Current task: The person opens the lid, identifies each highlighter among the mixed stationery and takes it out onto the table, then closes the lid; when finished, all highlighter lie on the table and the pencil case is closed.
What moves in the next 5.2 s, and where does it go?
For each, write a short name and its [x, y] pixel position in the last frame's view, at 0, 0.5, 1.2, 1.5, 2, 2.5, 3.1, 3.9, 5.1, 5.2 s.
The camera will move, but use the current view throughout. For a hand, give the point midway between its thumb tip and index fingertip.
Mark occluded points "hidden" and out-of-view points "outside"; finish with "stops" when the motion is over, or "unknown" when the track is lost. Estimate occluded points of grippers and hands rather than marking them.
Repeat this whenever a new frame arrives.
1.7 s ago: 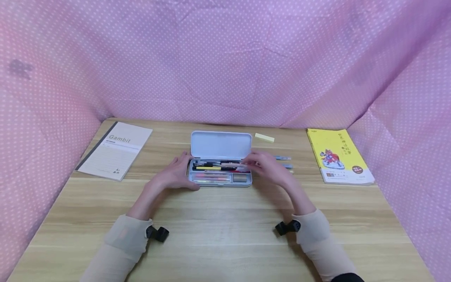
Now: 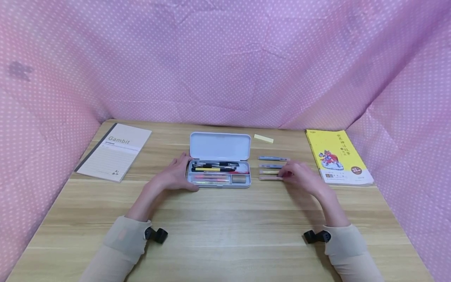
right hand: [281, 180] [282, 180] [282, 180] [281, 179] [261, 171] [219, 176] [216, 183] stops

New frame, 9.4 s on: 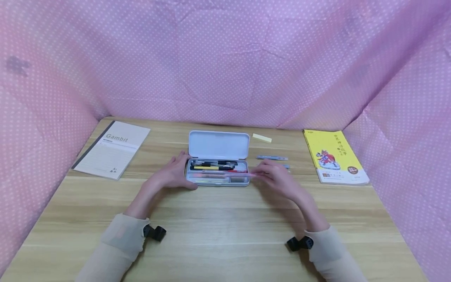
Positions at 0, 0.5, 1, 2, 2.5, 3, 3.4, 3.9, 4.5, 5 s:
purple highlighter: [242, 174] [272, 179] [276, 182] stops
right hand: [253, 178] [282, 182] [284, 184] [283, 186] [284, 186] [284, 186] [274, 179] [229, 172] [211, 180] [214, 182]

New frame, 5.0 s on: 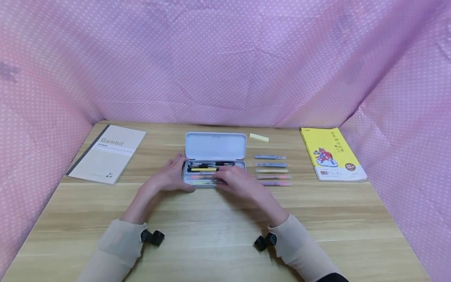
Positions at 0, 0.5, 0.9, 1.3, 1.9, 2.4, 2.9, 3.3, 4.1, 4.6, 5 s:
yellow highlighter: [206, 182] [206, 182] [206, 182] [207, 182] [207, 182] [213, 181] [250, 179] [270, 185] [273, 188] stops
right hand: [212, 184] [211, 184] [212, 185] [212, 185] [212, 185] [220, 183] [259, 182] [279, 186] [282, 191] stops

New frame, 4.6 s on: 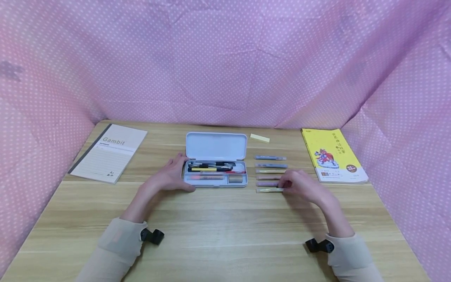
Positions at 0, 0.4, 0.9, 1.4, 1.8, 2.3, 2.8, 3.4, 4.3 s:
right hand: [281, 192] [281, 192] [281, 192] [281, 192] [281, 192] [282, 190] [279, 187] [225, 179] [211, 183]

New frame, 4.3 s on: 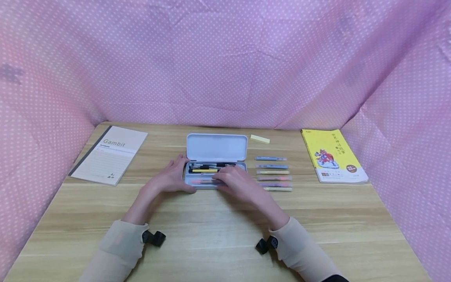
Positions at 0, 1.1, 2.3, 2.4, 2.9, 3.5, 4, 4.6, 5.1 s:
coral pink highlighter: [207, 182] [208, 184] [245, 185] [252, 186] [272, 193] stops
right hand: [212, 184] [214, 186] [255, 187] [262, 188] [283, 194] [284, 196] [284, 196] [284, 194] [269, 165]

